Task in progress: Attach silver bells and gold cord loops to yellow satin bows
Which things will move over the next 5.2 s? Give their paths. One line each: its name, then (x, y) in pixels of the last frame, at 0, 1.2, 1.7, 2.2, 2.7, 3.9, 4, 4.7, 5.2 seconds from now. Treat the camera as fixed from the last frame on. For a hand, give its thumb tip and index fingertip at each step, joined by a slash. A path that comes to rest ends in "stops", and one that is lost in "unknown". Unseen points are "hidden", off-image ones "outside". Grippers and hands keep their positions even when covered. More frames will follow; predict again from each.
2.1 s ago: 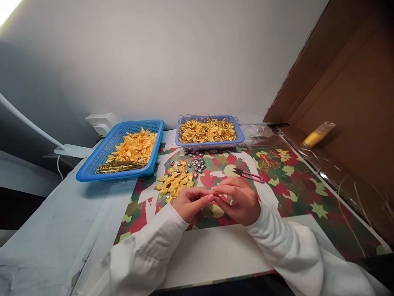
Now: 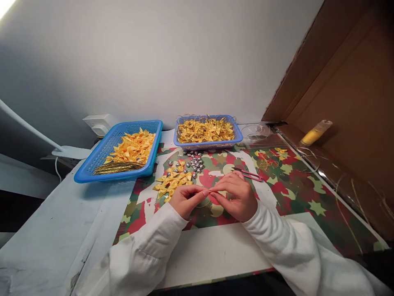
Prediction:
red-handled thread snips: (246, 173) (246, 173) (246, 173) (246, 173) (246, 173) (215, 190) (215, 190) (244, 160) (252, 164)
needle with yellow thread: (209, 192) (210, 190) (203, 187) (208, 189) (210, 194) (202, 186) (203, 186) (198, 184) (196, 186)
left hand: (209, 191)/(211, 194) (203, 187)/(203, 191) (201, 185)/(201, 189) (202, 187)/(200, 195) (206, 195)/(214, 185) (202, 187)/(203, 197) (203, 187)/(204, 197) (198, 184)/(199, 194) (194, 185)/(194, 194)
right hand: (213, 191)/(211, 194) (223, 193)/(223, 195) (222, 191)/(220, 188) (218, 186)/(216, 190) (217, 192)/(215, 196) (217, 191)/(219, 193) (218, 189)/(220, 191) (244, 161)/(245, 163) (249, 166)/(253, 166)

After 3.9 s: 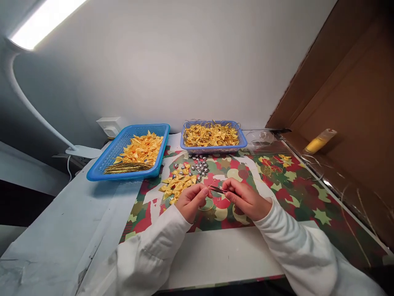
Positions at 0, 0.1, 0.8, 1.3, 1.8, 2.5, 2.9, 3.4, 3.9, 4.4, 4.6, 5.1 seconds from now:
red-handled thread snips: (223, 192) (223, 192) (250, 165) (257, 170) (270, 180) stops
needle with yellow thread: (209, 188) (209, 189) (205, 186) (203, 188) (198, 183) (182, 165) (193, 140) (214, 112) (252, 258) (242, 180) (251, 175) (265, 169)
left hand: (210, 189)/(209, 199) (210, 189)/(210, 199) (206, 186)/(206, 196) (202, 186)/(201, 196) (196, 181)/(197, 187) (176, 161)/(179, 168) (192, 134)/(192, 146) (217, 96)/(213, 119) (269, 281)/outside outside (213, 276)/(220, 244) (182, 196)/(179, 201)
right hand: (223, 194)/(225, 196) (224, 192)/(226, 194) (249, 166)/(250, 168) (253, 171)/(257, 172) (220, 224)/(213, 193) (223, 195)/(221, 177) (282, 168)/(276, 169) (216, 191)/(215, 178) unknown

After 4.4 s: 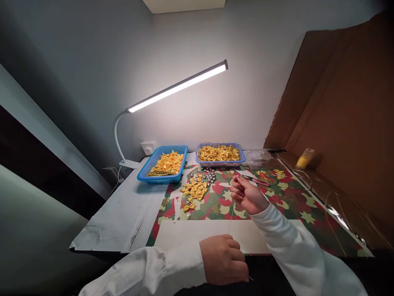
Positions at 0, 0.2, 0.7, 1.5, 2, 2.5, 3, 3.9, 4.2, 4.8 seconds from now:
needle with yellow thread: (235, 177) (239, 172) (248, 170) (224, 188) (222, 190) (228, 188) (225, 190) (222, 192) (222, 192) (225, 192)
yellow satin bow: hidden hidden (194, 189) (221, 187) (221, 197) (214, 185) (215, 191) (218, 191) (219, 199) (217, 190)
left hand: (252, 287)/(244, 276) (216, 236)/(221, 217) (197, 191)/(196, 194) (219, 188)/(214, 187) (221, 193)/(221, 193) (216, 185)/(214, 188) (216, 183)/(215, 189) (214, 184)/(217, 195) (221, 194)/(222, 198) (219, 190)/(217, 192)
right hand: (234, 174)/(235, 180) (240, 171)/(240, 173) (249, 167)/(247, 170) (223, 187)/(220, 191) (224, 190)/(221, 194) (230, 185)/(228, 189) (225, 191)/(225, 196) (226, 193)/(221, 193) (227, 198)/(220, 194) (228, 194)/(225, 192)

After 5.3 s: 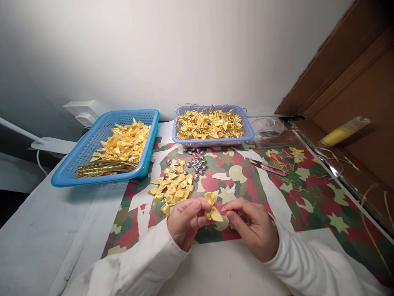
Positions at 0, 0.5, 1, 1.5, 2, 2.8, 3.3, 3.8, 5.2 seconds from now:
needle with yellow thread: (222, 211) (220, 215) (221, 217) (221, 217) (221, 217) (221, 218) (220, 217) (219, 212) (232, 232)
yellow satin bow: (213, 206) (215, 214) (214, 215) (214, 215) (215, 216) (217, 218) (215, 216) (214, 213) (222, 223)
left hand: (208, 205)/(210, 209) (216, 221)/(214, 205) (217, 219)/(214, 205) (218, 219)/(214, 206) (220, 219)/(218, 207) (221, 221)/(219, 208) (221, 219)/(218, 207) (215, 216)/(213, 204) (243, 250)/(233, 209)
right hand: (229, 213)/(224, 215) (227, 218)/(225, 227) (228, 218)/(224, 228) (229, 217)/(226, 228) (230, 218)/(224, 228) (224, 218)/(221, 226) (222, 218)/(219, 228) (222, 215)/(219, 222) (235, 236)/(230, 234)

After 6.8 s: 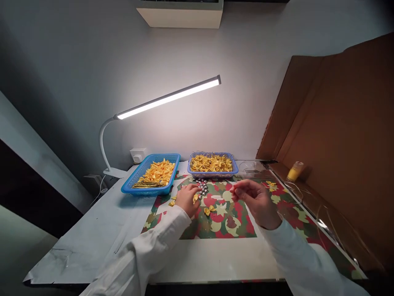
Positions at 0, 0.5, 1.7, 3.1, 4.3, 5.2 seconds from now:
needle with yellow thread: (233, 190) (217, 199) (216, 197) (217, 198) (232, 194) (208, 203)
yellow satin bow: (209, 210) (209, 210) (209, 210) (209, 210) (199, 198) (204, 204)
small silver bell: hidden hidden (215, 193) (216, 193) (199, 194) hidden
left hand: (197, 202)/(203, 192) (206, 194)/(207, 194) (216, 193)/(216, 193) (214, 194)/(216, 195) (198, 196)/(200, 193) (201, 195)/(203, 191)
right hand: (236, 189)/(234, 188) (216, 196)/(217, 202) (216, 197)/(216, 205) (217, 202)/(214, 202) (240, 188)/(238, 189) (208, 202)/(208, 204)

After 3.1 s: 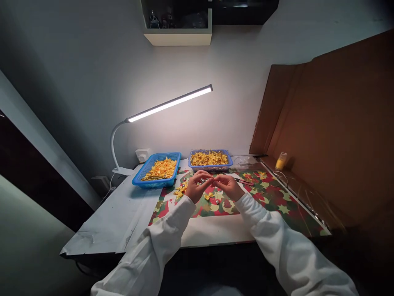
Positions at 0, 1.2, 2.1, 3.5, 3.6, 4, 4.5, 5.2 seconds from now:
needle with yellow thread: (214, 180) (225, 175) (207, 188) (209, 188) stops
yellow satin bow: (209, 196) (199, 187) (204, 191) stops
small silver bell: (212, 178) (199, 183) hidden hidden hidden hidden hidden hidden
left hand: (211, 178)/(213, 180) (198, 184)/(200, 182) (201, 184)/(203, 181) (202, 185)/(204, 184) (203, 186)/(203, 184) (208, 195)/(204, 192) (203, 187)/(204, 187) (203, 187)/(204, 184)
right hand: (213, 182)/(211, 184) (230, 169)/(229, 171) (207, 187)/(207, 189) (209, 186)/(207, 183) (209, 186)/(207, 183) (209, 186)/(207, 185) (207, 187)/(206, 186) (206, 189)/(205, 185)

